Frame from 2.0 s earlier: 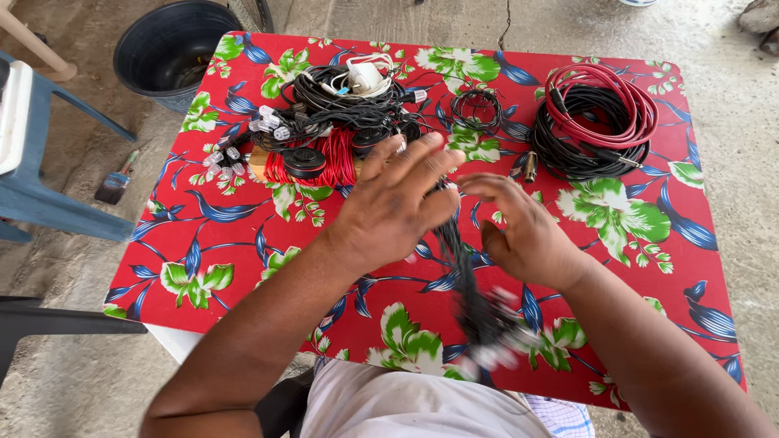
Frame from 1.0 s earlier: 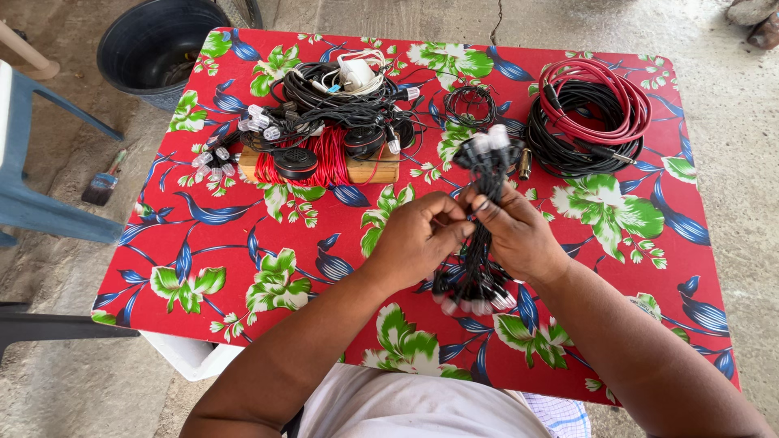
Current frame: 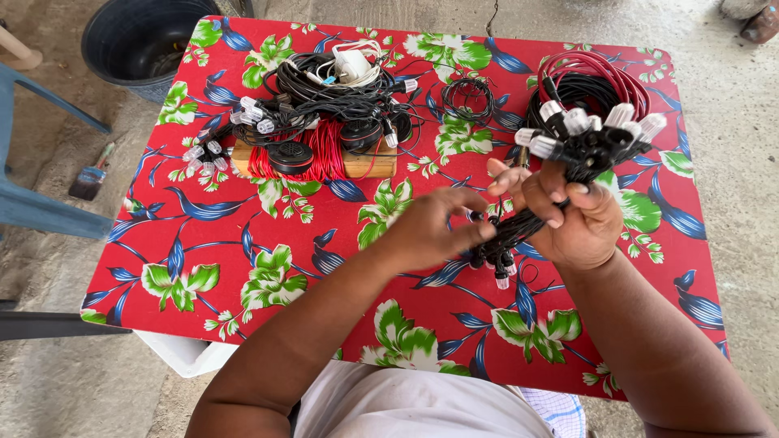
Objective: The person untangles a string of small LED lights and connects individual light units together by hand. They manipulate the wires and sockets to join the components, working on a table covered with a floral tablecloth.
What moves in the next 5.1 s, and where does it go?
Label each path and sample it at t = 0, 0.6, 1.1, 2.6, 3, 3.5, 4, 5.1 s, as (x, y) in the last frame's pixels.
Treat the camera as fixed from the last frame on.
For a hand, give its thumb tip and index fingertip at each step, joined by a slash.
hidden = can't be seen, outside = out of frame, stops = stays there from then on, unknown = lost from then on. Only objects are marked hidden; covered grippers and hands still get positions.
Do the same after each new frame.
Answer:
bundle of black-wired LED string lights: (542, 204) (563, 188) (563, 183) (543, 206) (539, 210) (513, 221) (446, 202) (476, 201)
left hand: (489, 232)/(484, 209) (440, 179)/(449, 186) (443, 180)/(445, 196) (501, 276)/(445, 172) (501, 261)/(490, 192) (467, 235)/(474, 213) (431, 221)/(438, 234) (427, 170)/(449, 181)
right hand: (583, 190)/(561, 206) (611, 150)/(595, 175) (607, 149)/(592, 172) (569, 207)/(552, 219) (572, 198)/(553, 213) (547, 230)/(527, 223) (536, 153)/(554, 146) (462, 210)/(451, 188)

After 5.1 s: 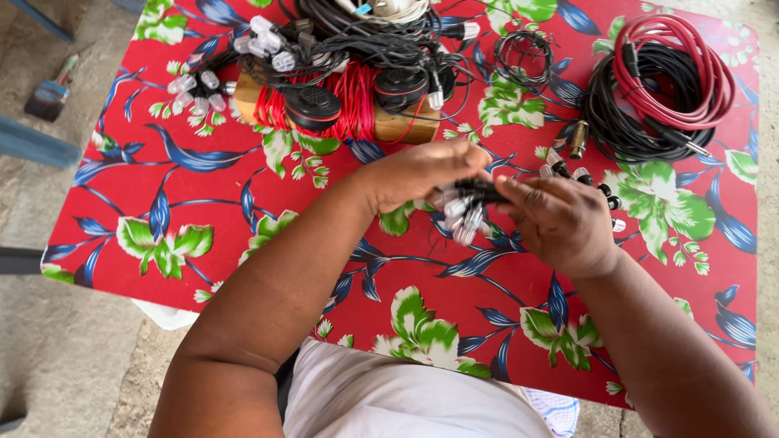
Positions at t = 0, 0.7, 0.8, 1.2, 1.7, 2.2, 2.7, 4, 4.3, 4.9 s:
bundle of black-wired LED string lights: (526, 197) (532, 196) (541, 190) (563, 165) (530, 208) (565, 178) (566, 167) (555, 182) (559, 171) (530, 216)
left hand: (475, 155)/(489, 165) (495, 196)/(495, 153) (480, 149)/(492, 122) (478, 165)/(472, 172) (457, 125)/(459, 133) (500, 205)/(500, 199) (523, 219)/(513, 216) (529, 203)/(543, 197) (537, 210)/(538, 205) (498, 179)/(489, 170)
right hand: (504, 204)/(500, 179) (507, 195)/(507, 170) (518, 188)/(523, 163) (550, 155)/(562, 132) (499, 221)/(492, 199) (568, 173)/(576, 155) (536, 164)/(548, 145) (575, 166)/(569, 158) (560, 148)/(574, 151) (498, 224)/(506, 203)

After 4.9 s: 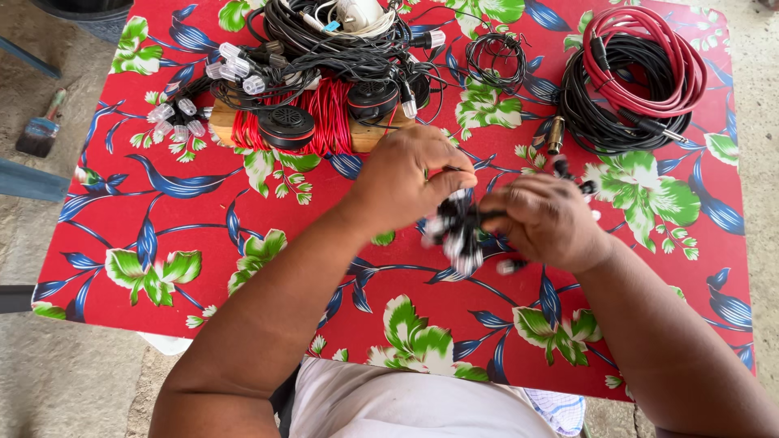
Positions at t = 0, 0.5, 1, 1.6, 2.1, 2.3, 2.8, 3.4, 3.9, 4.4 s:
bundle of black-wired LED string lights: (511, 217) (534, 182) (520, 181) (507, 198) (509, 200) (507, 200) (512, 194) (524, 185) (524, 193) (528, 189)
left hand: (475, 183)/(467, 174) (484, 196)/(475, 199) (501, 229)/(506, 215) (461, 190)/(456, 195) (466, 190)/(463, 194) (466, 189)/(464, 192) (476, 186)/(465, 179) (475, 208)/(487, 179) (472, 240)/(482, 196) (476, 220)/(483, 198)
right hand: (481, 227)/(486, 205) (552, 164)/(556, 161) (498, 173)/(511, 164) (487, 224)/(476, 213) (489, 222)/(480, 214) (484, 222)/(476, 216) (474, 232)/(493, 199) (497, 208)/(496, 203) (497, 209)/(503, 210) (504, 202)/(509, 192)

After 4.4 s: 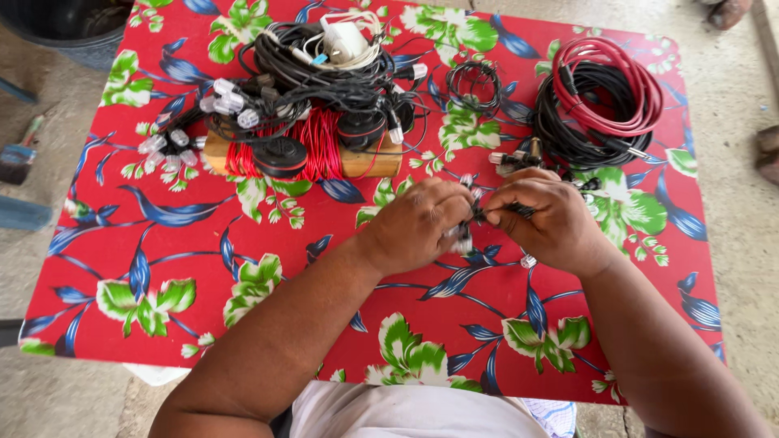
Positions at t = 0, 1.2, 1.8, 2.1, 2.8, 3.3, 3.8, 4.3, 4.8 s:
left hand: (462, 234)/(468, 214) (473, 248)/(465, 216) (472, 250)/(461, 214) (472, 252)/(463, 215) (471, 255)/(459, 227) (472, 255)/(459, 224) (467, 229)/(460, 219) (454, 233)/(459, 223) (452, 244)/(457, 223)
right hand: (487, 216)/(491, 207) (489, 225)/(494, 216) (483, 227)/(482, 220) (482, 228)/(480, 221) (478, 235)/(474, 227) stops

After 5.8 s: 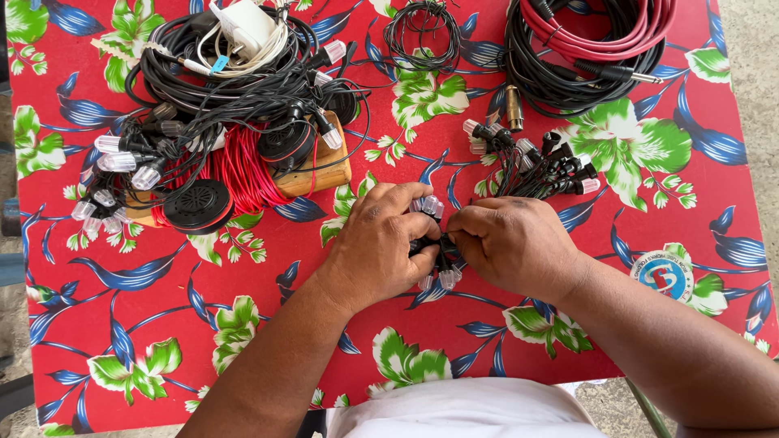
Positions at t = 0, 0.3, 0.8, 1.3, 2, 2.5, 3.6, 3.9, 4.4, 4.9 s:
bundle of black-wired LED string lights: (489, 209) (489, 208) (488, 209) (490, 212) (487, 218) (481, 230) (476, 237) (474, 238) (473, 241) (472, 244)
left hand: (434, 250)/(432, 235) (433, 251)/(431, 235) (433, 251)/(431, 234) (425, 249)/(421, 230) (429, 250)/(417, 250) (442, 274)/(437, 265) (449, 282)/(445, 280) (449, 282)/(440, 276) stops
right hand: (457, 239)/(454, 230) (454, 240)/(452, 232) (454, 241)/(450, 235) (454, 246)/(453, 243) (456, 249)/(452, 240) (466, 270)/(459, 258) (472, 280)/(463, 270) (470, 279)/(464, 268) (467, 285)/(464, 266) (469, 285)/(459, 276)

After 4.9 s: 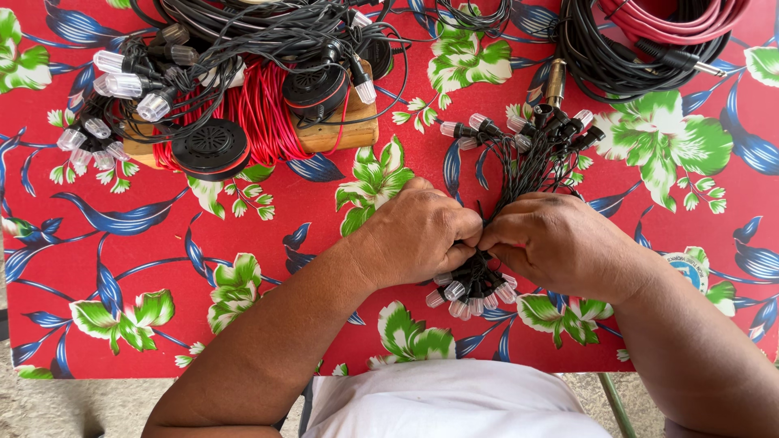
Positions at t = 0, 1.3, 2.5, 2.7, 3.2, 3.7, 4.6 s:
bundle of black-wired LED string lights: (506, 213) (502, 214) (512, 207) (512, 205) (503, 203) (508, 203) (516, 198)
left hand: (470, 256)/(461, 247) (469, 252)/(464, 242) (446, 257)/(447, 252) (445, 248)/(444, 242) (426, 209)/(420, 206) (425, 197)/(416, 190) (480, 220)/(487, 203)
right hand: (496, 257)/(487, 246) (499, 270)/(485, 243) (495, 266)/(472, 230) (490, 268)/(469, 228) (481, 256)/(461, 232) (484, 264)/(468, 232) (479, 235)/(481, 219)

